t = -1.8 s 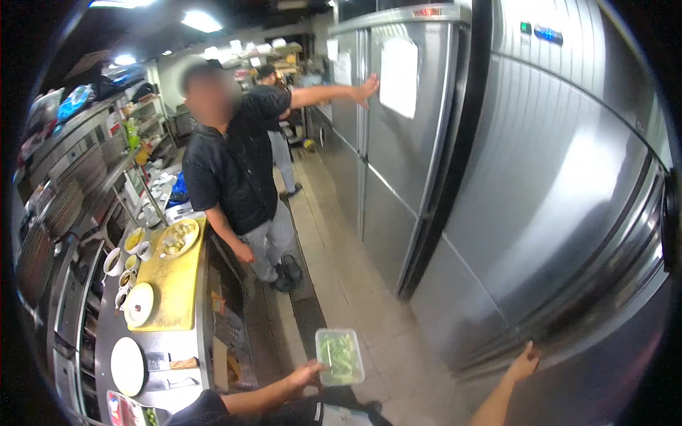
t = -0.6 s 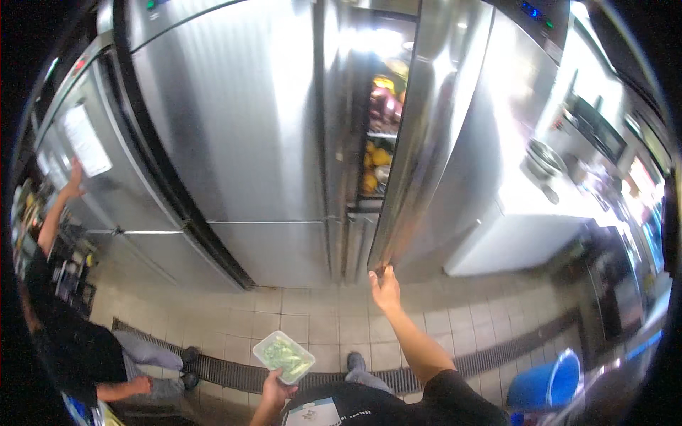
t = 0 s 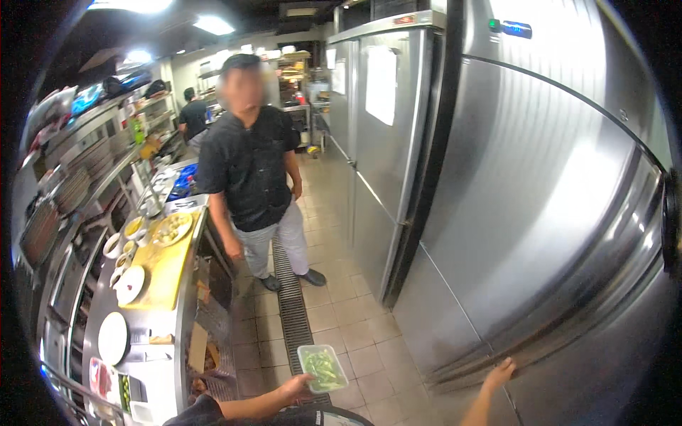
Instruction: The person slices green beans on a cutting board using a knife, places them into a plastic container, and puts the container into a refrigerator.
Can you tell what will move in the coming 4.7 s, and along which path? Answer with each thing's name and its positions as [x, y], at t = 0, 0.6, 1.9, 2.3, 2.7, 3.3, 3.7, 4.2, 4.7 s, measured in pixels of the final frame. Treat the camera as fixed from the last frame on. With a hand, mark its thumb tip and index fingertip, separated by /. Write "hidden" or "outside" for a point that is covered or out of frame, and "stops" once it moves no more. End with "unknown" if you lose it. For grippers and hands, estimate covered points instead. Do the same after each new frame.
clear plastic container of green beans: [322, 368] [302, 368] [398, 412] outside [469, 407] hidden hidden hidden hidden
tall upper steel refrigerator door: [607, 346] [588, 384] stops
short lower steel refrigerator door: [469, 405] [481, 402] outside outside outside outside outside outside outside
left hand: [312, 376]/[312, 379] [291, 375]/[295, 378] [382, 413]/[381, 414] outside [433, 401]/[431, 391] [360, 422]/[359, 420] outside outside outside
right hand: [507, 357]/[508, 361] [483, 359]/[488, 370] outside outside [476, 419]/[474, 414] [506, 363]/[503, 359] [491, 366]/[488, 368] outside outside

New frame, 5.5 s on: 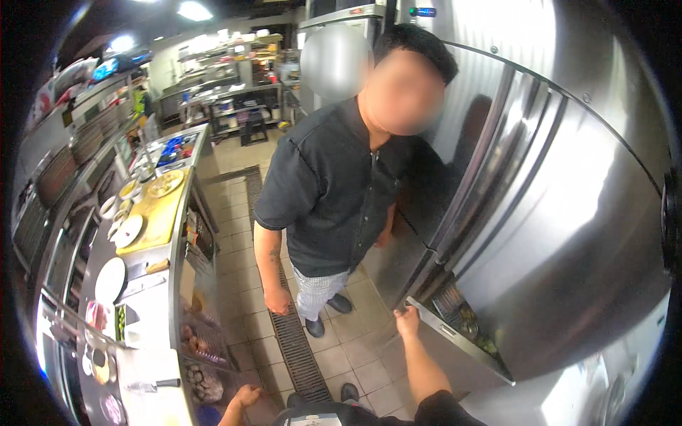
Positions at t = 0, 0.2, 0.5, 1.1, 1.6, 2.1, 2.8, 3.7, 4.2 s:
short lower steel refrigerator door: [448, 357] [442, 343] [443, 327] [412, 229] stops
left hand: [261, 391]/[261, 395] outside outside outside outside [342, 409]/[324, 400] [325, 369]/[328, 366] [355, 379]/[357, 376] [341, 364]/[349, 351]
right hand: [395, 312]/[407, 306] [415, 293]/[425, 287] [436, 282]/[445, 277] outside outside outside [325, 399]/[335, 398] outside [346, 415]/[356, 410]

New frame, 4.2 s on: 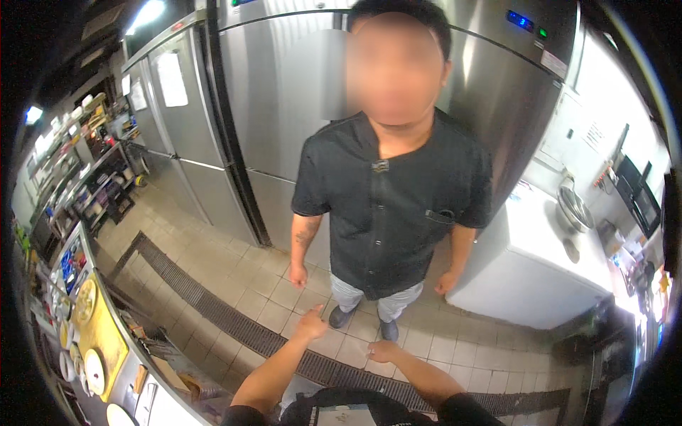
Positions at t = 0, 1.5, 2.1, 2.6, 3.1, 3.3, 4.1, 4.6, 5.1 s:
left hand: [323, 321]/[319, 307] [276, 239]/[282, 237] [272, 222]/[281, 223] [352, 176]/[374, 176] [290, 241]/[308, 253] [309, 306]/[327, 308] [422, 344]/[452, 298] [436, 275]/[441, 270] [290, 256]/[290, 256]
right hand: [367, 358]/[370, 349] [316, 221]/[334, 227] [254, 273]/[265, 282] [264, 253]/[275, 264] [296, 287]/[304, 301] [257, 293]/[261, 311] [220, 315]/[220, 322] [234, 295]/[233, 301] [199, 299]/[196, 303]

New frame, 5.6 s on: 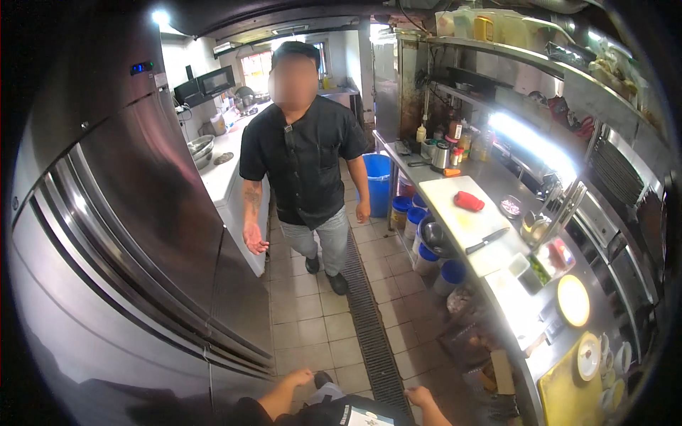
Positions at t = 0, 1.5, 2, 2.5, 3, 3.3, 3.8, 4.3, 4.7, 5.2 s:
orange carrot: [452, 173] [452, 173] [452, 173] [452, 173] [452, 173] [452, 173] [452, 173] [458, 173] [451, 173] [418, 220]
left hand: [314, 376]/[314, 375] [412, 325]/[411, 319] [300, 409]/[293, 412] [320, 377]/[316, 376] [332, 380]/[328, 378] [334, 361]/[332, 367] [331, 332]/[333, 332] [382, 255]/[379, 253] [402, 247]/[394, 238] [359, 245]/[340, 238]
right hand: [406, 394]/[412, 392] outside [427, 398]/[435, 395] [414, 400]/[418, 400] [421, 420]/[425, 421] [415, 374]/[419, 373] [417, 278]/[419, 277] [450, 180]/[454, 175] [456, 175]/[456, 168] [414, 226]/[413, 218]

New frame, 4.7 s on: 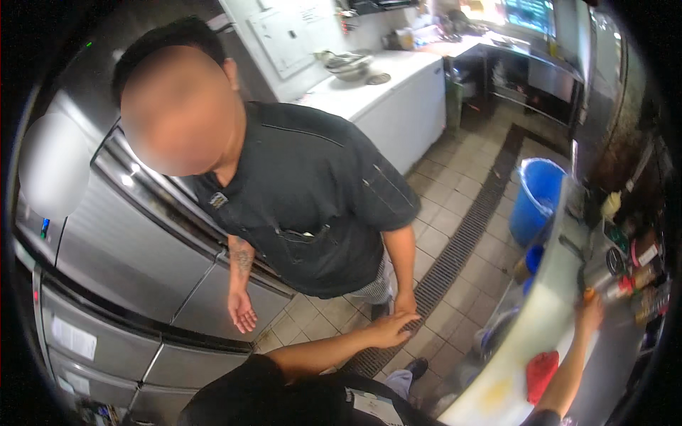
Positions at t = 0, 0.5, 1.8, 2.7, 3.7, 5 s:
orange carrot: [589, 295] [432, 336] [435, 221] [389, 182] [481, 328] outside
left hand: [412, 329]/[420, 311] [405, 274]/[393, 250] [326, 272]/[320, 288] [318, 246]/[311, 266] [542, 264]/[538, 277] [496, 292]/[486, 299]
right hand: [593, 304]/[603, 293] [438, 330]/[450, 320] [442, 222]/[439, 222] [389, 185]/[392, 187] [482, 317]/[473, 329] [414, 281]/[395, 278]

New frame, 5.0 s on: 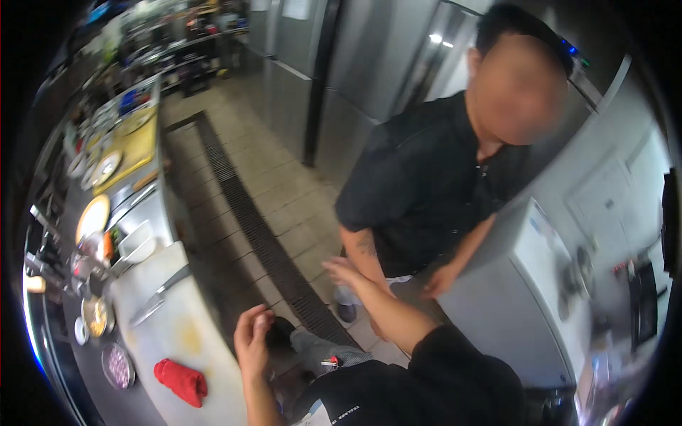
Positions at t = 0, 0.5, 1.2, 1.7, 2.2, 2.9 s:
left hand: [276, 316]/[276, 307] [461, 402]/[468, 394] [300, 239]/[292, 243] [273, 280]/[272, 288] [276, 270]/[280, 272] [317, 215]/[319, 215]
right hand: [334, 272]/[343, 259] [419, 412]/[423, 413] [377, 269]/[380, 271] [331, 200]/[334, 200] [278, 213]/[282, 211] [268, 197]/[267, 195]

